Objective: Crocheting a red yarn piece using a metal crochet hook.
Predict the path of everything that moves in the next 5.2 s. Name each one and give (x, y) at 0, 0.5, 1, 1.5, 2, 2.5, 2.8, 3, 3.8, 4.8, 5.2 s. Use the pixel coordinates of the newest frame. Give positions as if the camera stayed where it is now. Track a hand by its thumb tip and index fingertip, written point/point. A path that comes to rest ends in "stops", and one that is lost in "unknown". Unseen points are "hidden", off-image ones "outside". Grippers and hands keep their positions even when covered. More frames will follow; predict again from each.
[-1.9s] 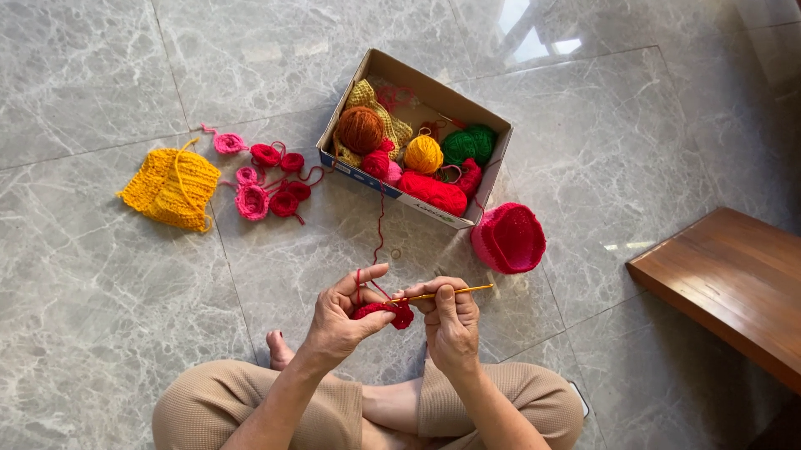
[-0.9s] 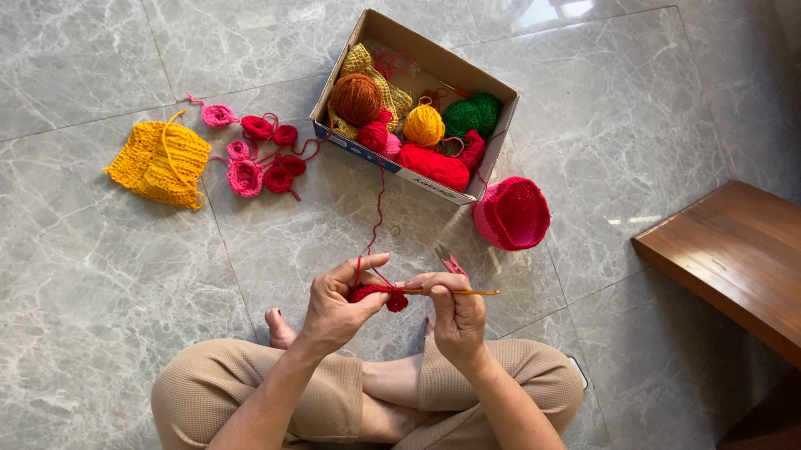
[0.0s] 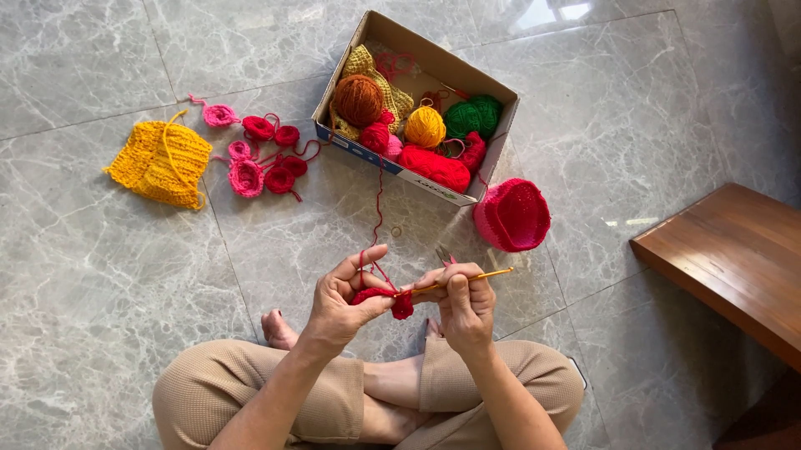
gold metal crochet hook: (456, 281) (450, 298) (405, 318) (449, 326) (414, 300) (410, 308) (451, 303) (440, 305) (449, 310) (439, 303) (405, 268)
red crochet work in progress: (387, 300) (382, 297) (375, 292) (383, 296) (382, 300) (381, 300) (374, 299) (378, 301) (375, 308) (391, 309) (373, 291)
left hand: (393, 305)/(381, 248) (386, 300)/(379, 255) (387, 296)/(373, 246) (380, 299)/(374, 241) (393, 305)/(367, 243) (387, 306)/(367, 242) (378, 302)/(368, 245) (381, 307)/(373, 249) (385, 309)/(384, 251) (398, 303)/(406, 294) (379, 277)/(383, 269)
right hand: (464, 278)/(447, 283) (440, 295)/(425, 293) (384, 308)/(390, 303) (434, 319)/(429, 311) (401, 305)/(396, 287) (403, 320)/(394, 301) (452, 302)/(432, 298) (426, 304)/(418, 300) (446, 310)/(427, 303) (456, 344)/(485, 306) (520, 436)/(537, 419)

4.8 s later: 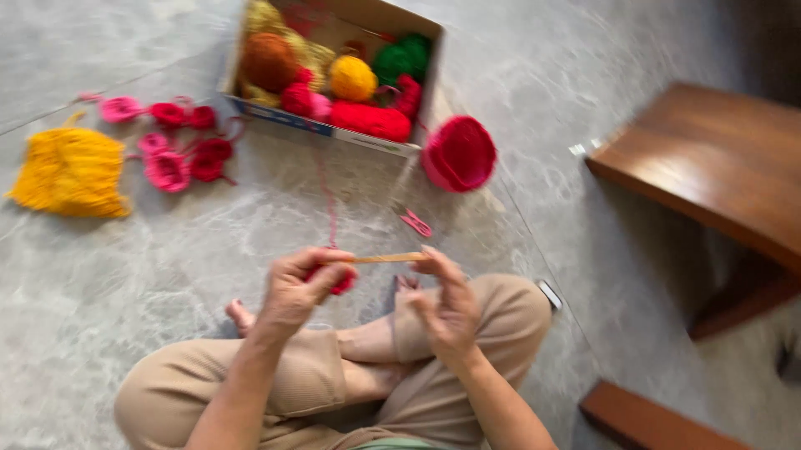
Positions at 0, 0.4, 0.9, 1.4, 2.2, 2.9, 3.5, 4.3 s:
gold metal crochet hook: (382, 259) (342, 232) (351, 237) (355, 237) (374, 252) (381, 244) (357, 228) (341, 228)
red crochet work in progress: (335, 278) (312, 264) (325, 270) (325, 269) (341, 277) (341, 294) (313, 265) (316, 239)
left hand: (341, 270)/(348, 259) (314, 248)/(317, 240) (324, 253)/(327, 245) (328, 255)/(330, 243) (351, 266)/(348, 254) (341, 276)/(337, 261) (320, 248)/(319, 238) (308, 245)/(259, 186)
right hand: (407, 296)/(427, 250) (509, 363)/(521, 343) (486, 359)/(495, 349) (466, 317)/(472, 303) (363, 254)/(358, 246) (374, 293)/(383, 284) (327, 230)/(308, 211) (316, 224)/(302, 220)

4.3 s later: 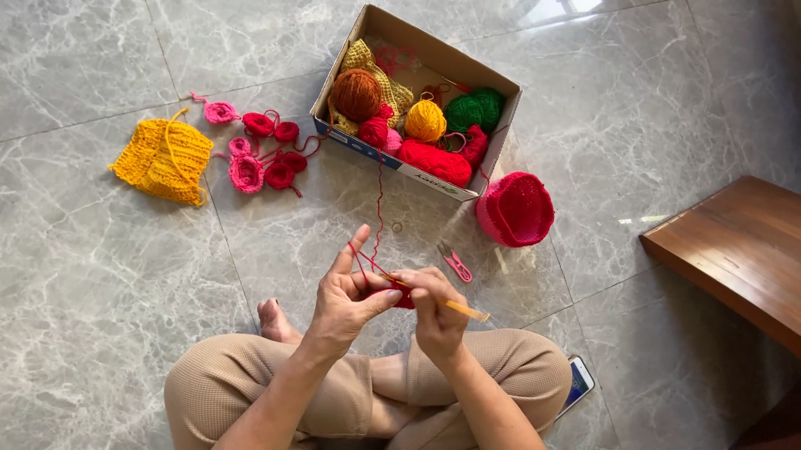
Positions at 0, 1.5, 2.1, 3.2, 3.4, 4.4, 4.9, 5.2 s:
gold metal crochet hook: (434, 296) (439, 309) (449, 324) (459, 303) (453, 303) (444, 309) (438, 316) (452, 305)
red crochet work in progress: (399, 294) (383, 296) (394, 302) (385, 305) (389, 303) (389, 306) (380, 318) (371, 310)
left hand: (392, 298)/(360, 232) (386, 299)/(376, 247) (386, 306)/(384, 241) (388, 309)/(383, 254) (397, 308)/(385, 251) (394, 311)/(374, 237) (388, 318)/(381, 247) (375, 314)/(382, 258)
right hand: (414, 287)/(401, 280) (418, 302)/(406, 292) (426, 316)/(421, 305) (453, 300)/(428, 298) (438, 298)/(417, 297) (425, 309)/(412, 295) (422, 321)/(410, 304) (446, 305)/(426, 304)

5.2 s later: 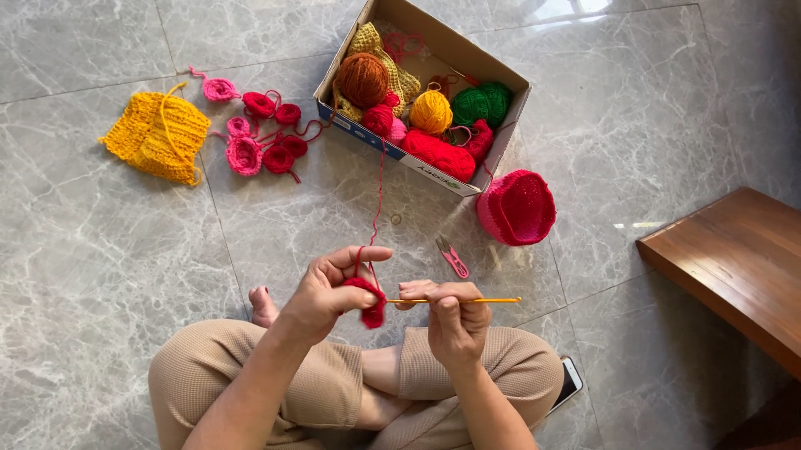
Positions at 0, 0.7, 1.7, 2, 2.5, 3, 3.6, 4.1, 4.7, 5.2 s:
gold metal crochet hook: (453, 301) (454, 282) (412, 312) (448, 319) (430, 314) (467, 303) (418, 309) (456, 295) (454, 283) (461, 278)
red crochet work in progress: (369, 301) (403, 296) (376, 290) (393, 299) (381, 301) (391, 303) (383, 300) (367, 300) (401, 299) (403, 300)
left hand: (374, 305)/(383, 249) (402, 301)/(389, 237) (391, 294)/(378, 238) (391, 298)/(384, 244) (400, 306)/(391, 252) (389, 305)/(391, 252) (396, 303)/(381, 243) (366, 302)/(377, 265) (400, 308)/(392, 241) (399, 304)/(394, 250)
right hand: (447, 301)/(426, 298) (458, 281)/(440, 275) (389, 297)/(389, 286) (434, 316)/(416, 297) (400, 295)/(398, 283) (460, 303)/(436, 298) (395, 305)/(394, 285) (454, 294)/(434, 292) (451, 282)/(432, 281) (471, 279)/(449, 279)

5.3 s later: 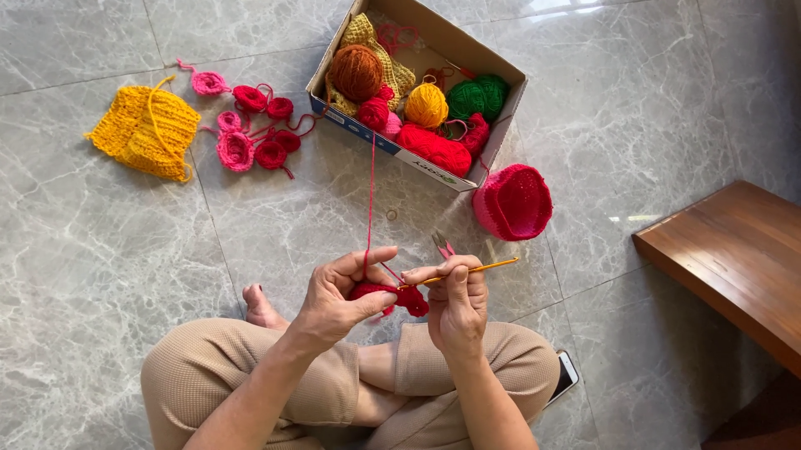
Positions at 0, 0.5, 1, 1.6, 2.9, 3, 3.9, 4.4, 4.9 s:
gold metal crochet hook: (459, 273) (457, 284) (431, 314) (462, 309) (432, 300) (447, 299) (443, 304) (444, 292) (446, 283)
red crochet work in progress: (396, 297) (386, 294) (377, 288) (393, 293) (392, 300) (393, 296) (377, 301) (389, 295) (394, 294)
left hand: (394, 303)/(390, 251) (388, 300)/(389, 255) (387, 287)/(387, 251) (383, 293)/(383, 249) (395, 299)/(365, 218) (391, 296)/(361, 216) (382, 289)/(379, 227) (397, 300)/(376, 233) (401, 301)/(388, 236)
right hand: (468, 272)/(447, 275) (453, 283)/(437, 286) (412, 300)/(406, 287) (448, 304)/(439, 297) (425, 302)/(406, 287) (438, 298)/(416, 286) (437, 305)/(414, 287) (438, 289)/(418, 284) (451, 283)/(429, 276)

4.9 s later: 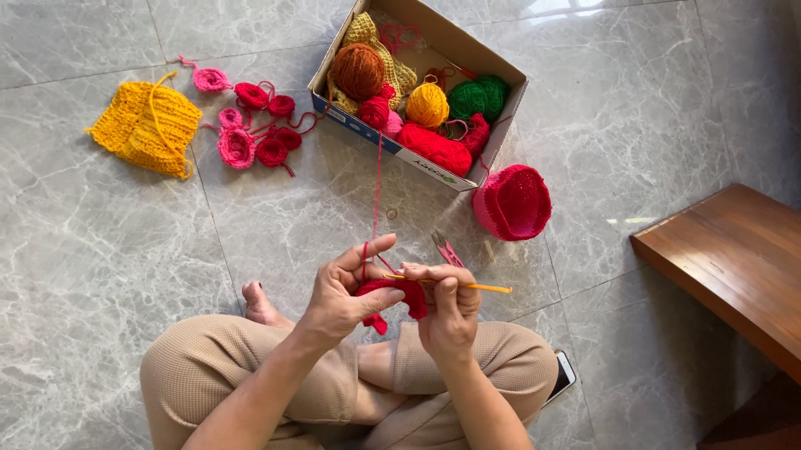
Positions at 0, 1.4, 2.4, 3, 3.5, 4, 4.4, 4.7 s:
gold metal crochet hook: (448, 284) (457, 309) (431, 296) (457, 292) (435, 302) (451, 306) (447, 291) (458, 277)
red crochet work in progress: (396, 295) (393, 293) (383, 299) (392, 295) (391, 297) (363, 311) (391, 293) (398, 286)
left hand: (403, 301)/(390, 236) (386, 288)/(388, 241) (389, 288)/(391, 232) (403, 296)/(390, 238) (394, 302)/(386, 237) (356, 303)/(380, 262) (405, 299)/(394, 242) (399, 289)/(388, 237)
right hand: (453, 284)/(431, 277) (439, 296)/(433, 292) (408, 290)/(405, 280) (458, 291)/(432, 288) (419, 307)/(406, 285) (430, 304)/(426, 299) (442, 289)/(420, 286) (458, 275)/(437, 273)

